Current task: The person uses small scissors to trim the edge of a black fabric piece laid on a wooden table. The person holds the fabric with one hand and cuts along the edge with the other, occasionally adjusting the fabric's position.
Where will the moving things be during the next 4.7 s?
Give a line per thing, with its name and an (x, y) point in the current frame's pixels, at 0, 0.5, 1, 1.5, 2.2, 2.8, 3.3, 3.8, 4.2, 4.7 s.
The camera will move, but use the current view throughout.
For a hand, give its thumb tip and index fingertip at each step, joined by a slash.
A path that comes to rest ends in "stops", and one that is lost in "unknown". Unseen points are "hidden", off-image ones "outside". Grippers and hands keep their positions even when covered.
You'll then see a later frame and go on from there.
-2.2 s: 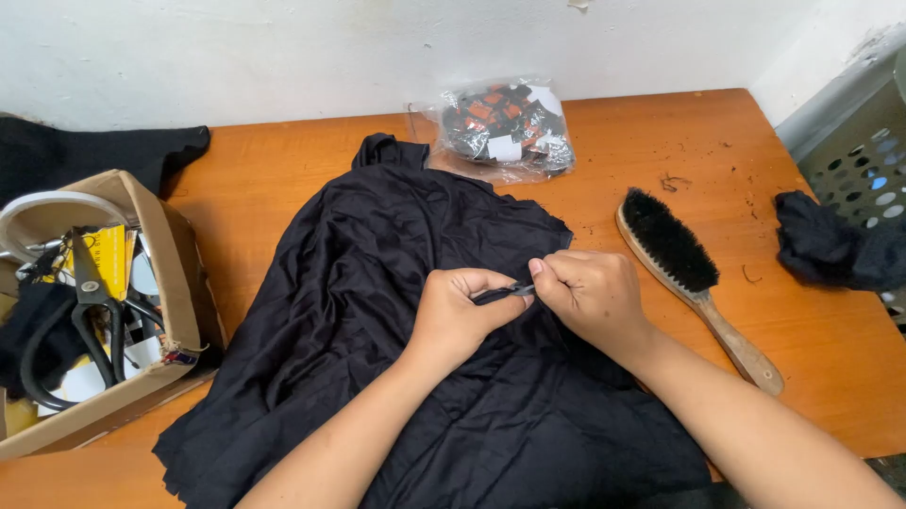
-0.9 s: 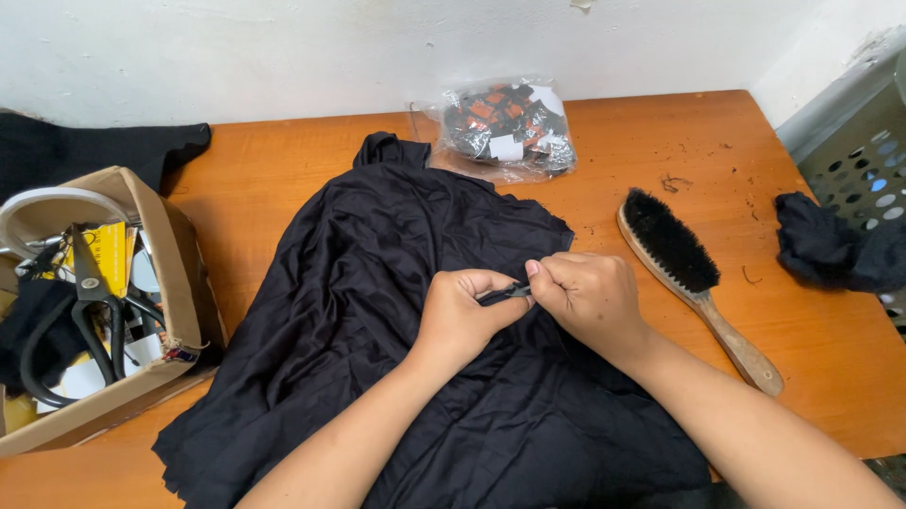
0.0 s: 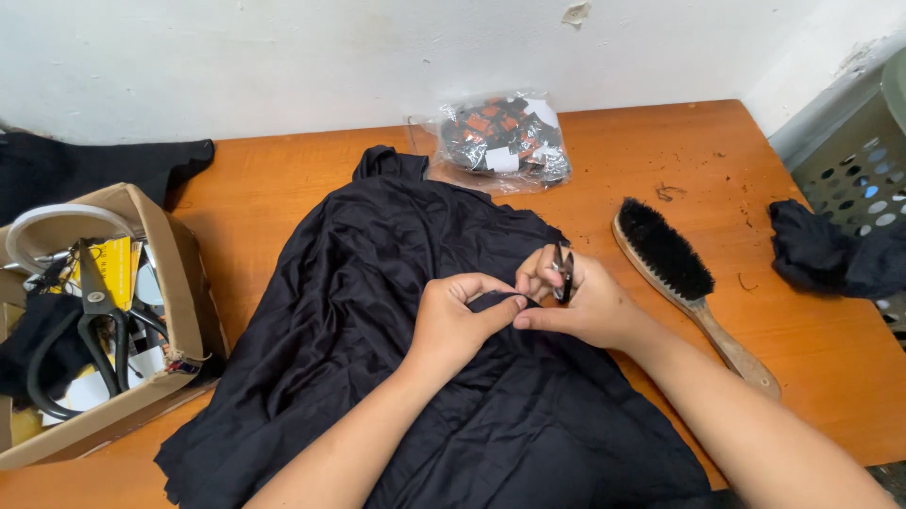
small black thread snips: (563, 274) (600, 248) (601, 243) (593, 250) (551, 262) (538, 278) (530, 283) stops
left hand: (520, 298)/(519, 286) (498, 304)/(476, 288) (474, 265)/(481, 241) (475, 253)/(495, 274) (520, 298)/(515, 282) (515, 286)/(509, 276) (512, 290)/(507, 279) (513, 291)/(508, 282) (518, 293)/(511, 285) (525, 301)/(518, 288)
right hand: (518, 321)/(558, 288) (547, 272)/(592, 268) (552, 269)/(593, 266) (545, 275)/(589, 272) (557, 261)/(540, 268) (540, 268)/(515, 265) (533, 274)/(512, 268) (534, 276)/(513, 272) stops

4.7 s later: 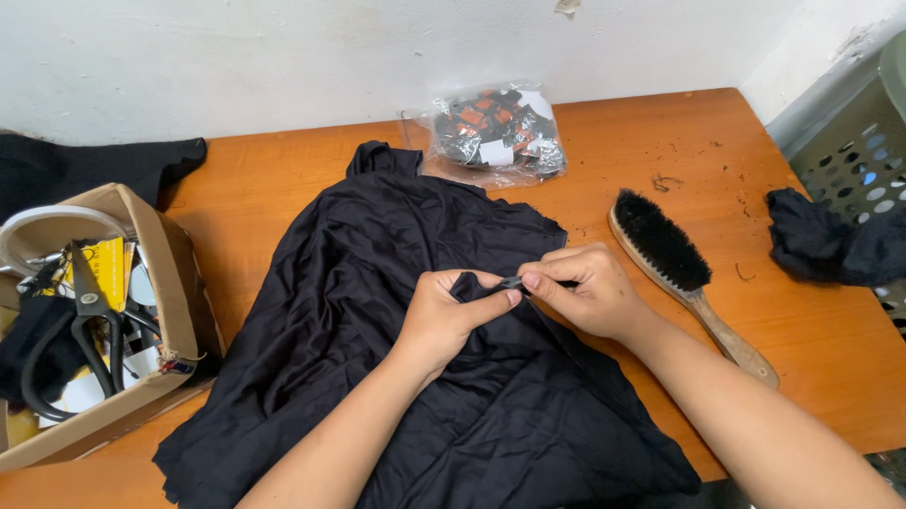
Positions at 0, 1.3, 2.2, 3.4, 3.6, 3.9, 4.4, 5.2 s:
small black thread snips: (527, 283) (528, 283) (527, 281) (549, 264) (539, 272) (536, 272) (529, 274) (526, 276)
left hand: (519, 295)/(513, 282) (519, 296)/(512, 283) (513, 288)/(507, 278) (506, 278)/(505, 268) (509, 278)/(505, 267) (503, 278)/(502, 268) (503, 278)/(499, 270) (499, 275)/(489, 264)

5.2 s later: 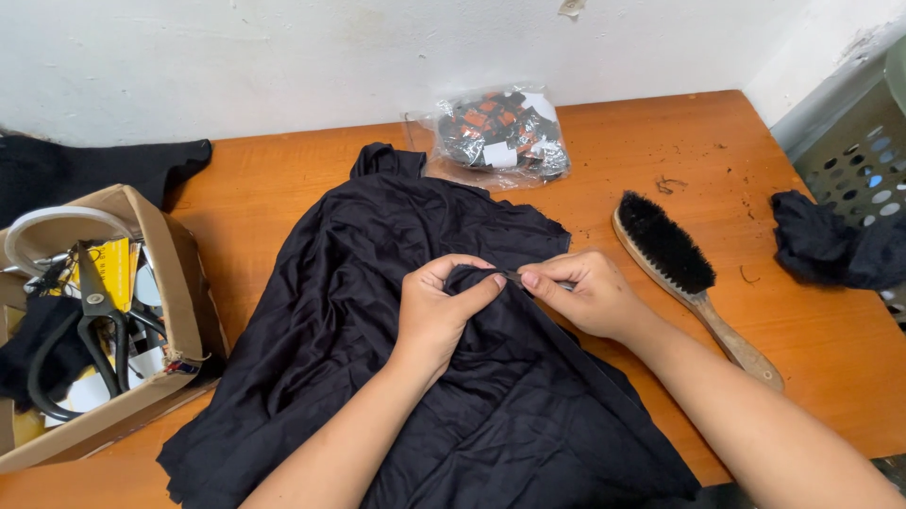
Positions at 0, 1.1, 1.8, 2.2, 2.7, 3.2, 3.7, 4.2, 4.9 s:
small black thread snips: (529, 279) (530, 279) (528, 277) (542, 277) (566, 251) (572, 251) (574, 248) (566, 254) (526, 288)
left hand: (503, 277)/(493, 266) (501, 275)/(493, 263) (500, 276)/(491, 263) (505, 274)/(497, 261) (491, 266)/(497, 264) (502, 275)/(506, 271) (511, 279)/(514, 279) (522, 306)/(515, 283) (500, 282)/(488, 262)
right hand: (528, 279)/(511, 273) (526, 277)/(510, 271) (530, 280)/(517, 271) (538, 262)/(529, 284) (527, 284)/(559, 269) (521, 275)/(566, 270) (518, 274)/(568, 270) (577, 223)/(558, 265) (523, 296)/(528, 312)

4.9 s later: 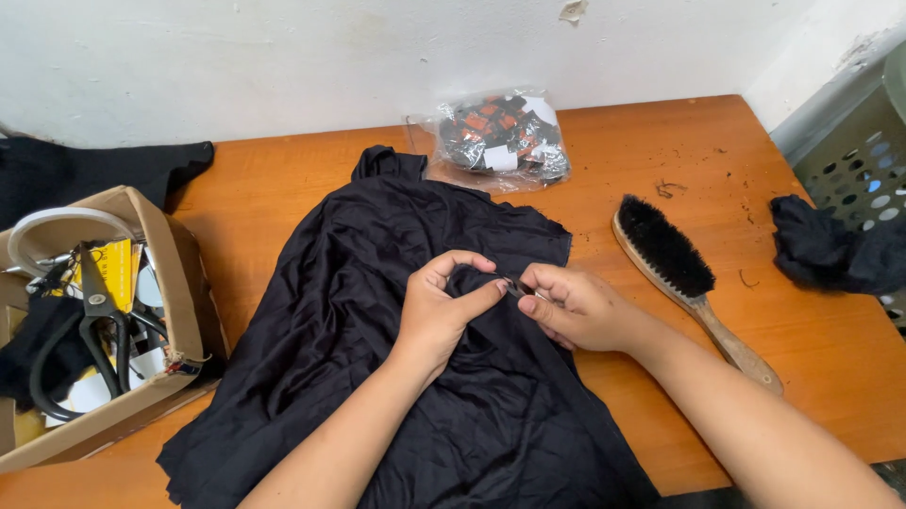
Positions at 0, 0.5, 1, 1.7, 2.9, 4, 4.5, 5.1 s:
small black thread snips: (528, 291) (523, 289) (522, 286) (559, 276) (575, 260) (570, 263) (564, 271) (545, 278)
left hand: (502, 284)/(490, 265) (503, 286)/(491, 265) (504, 286)/(493, 268) (509, 292)/(501, 270) (473, 287)/(486, 275) (510, 303)/(506, 290) (480, 271)/(496, 290) (511, 297)/(486, 296)
right hand: (525, 298)/(530, 315) (523, 294)/(531, 314) (527, 291)/(520, 312) (520, 302)/(549, 284) (543, 294)/(566, 273) (533, 304)/(558, 279) (530, 307)/(553, 284) (539, 279)/(532, 288)

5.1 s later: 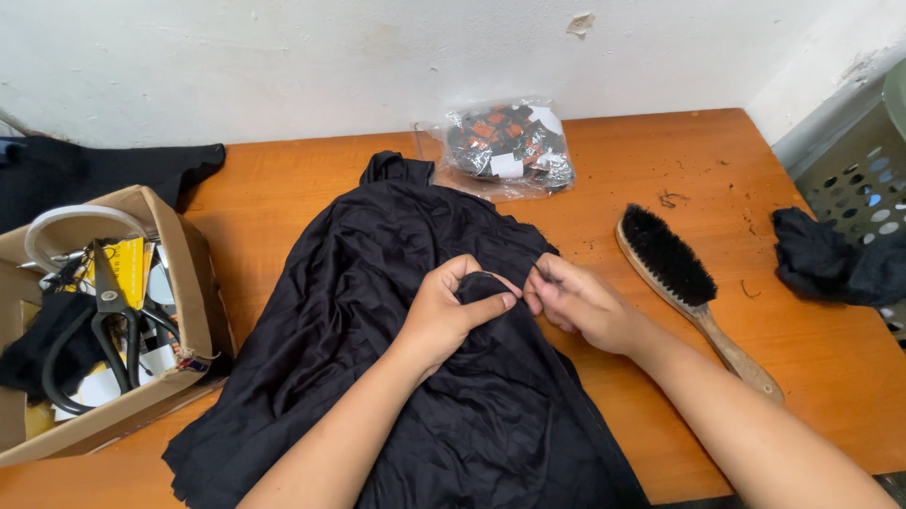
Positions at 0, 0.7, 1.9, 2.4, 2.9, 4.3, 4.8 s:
small black thread snips: (549, 283) (539, 297) stops
left hand: (516, 301)/(492, 300) (510, 298)/(487, 296) (515, 303)/(489, 298) (518, 308)/(490, 303) (518, 308)/(490, 303) (525, 317)/(498, 311) (529, 320)/(503, 315)
right hand: (544, 284)/(536, 293) (528, 297)/(524, 289) (529, 298)/(530, 298) (527, 300)/(525, 298) (530, 300)/(531, 302) (527, 298)/(521, 293) (525, 301)/(525, 311)

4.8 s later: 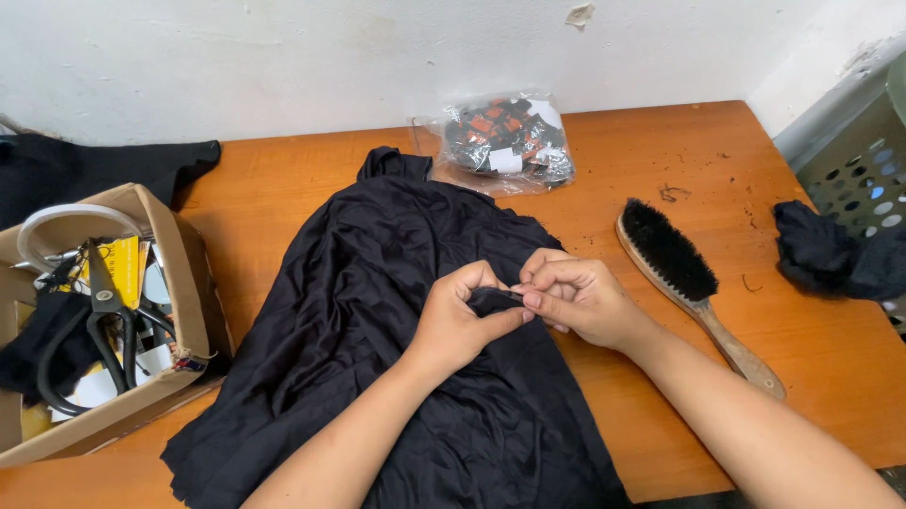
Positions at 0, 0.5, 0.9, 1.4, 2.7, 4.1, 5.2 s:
small black thread snips: (535, 293) (541, 275) (548, 290) (553, 274) (561, 279) (571, 285) (569, 284)
left hand: (529, 316)/(502, 312) (530, 314)/(505, 309) (517, 298)/(490, 295) (483, 277)/(481, 265) (480, 283)/(478, 276) (526, 303)/(537, 257) (516, 305)/(497, 301)
right hand: (524, 297)/(525, 308) (550, 266)/(540, 274) (523, 311)/(524, 288) (541, 291)/(532, 280) (549, 295)/(533, 282) (553, 311)/(553, 294) (549, 312)/(553, 292)

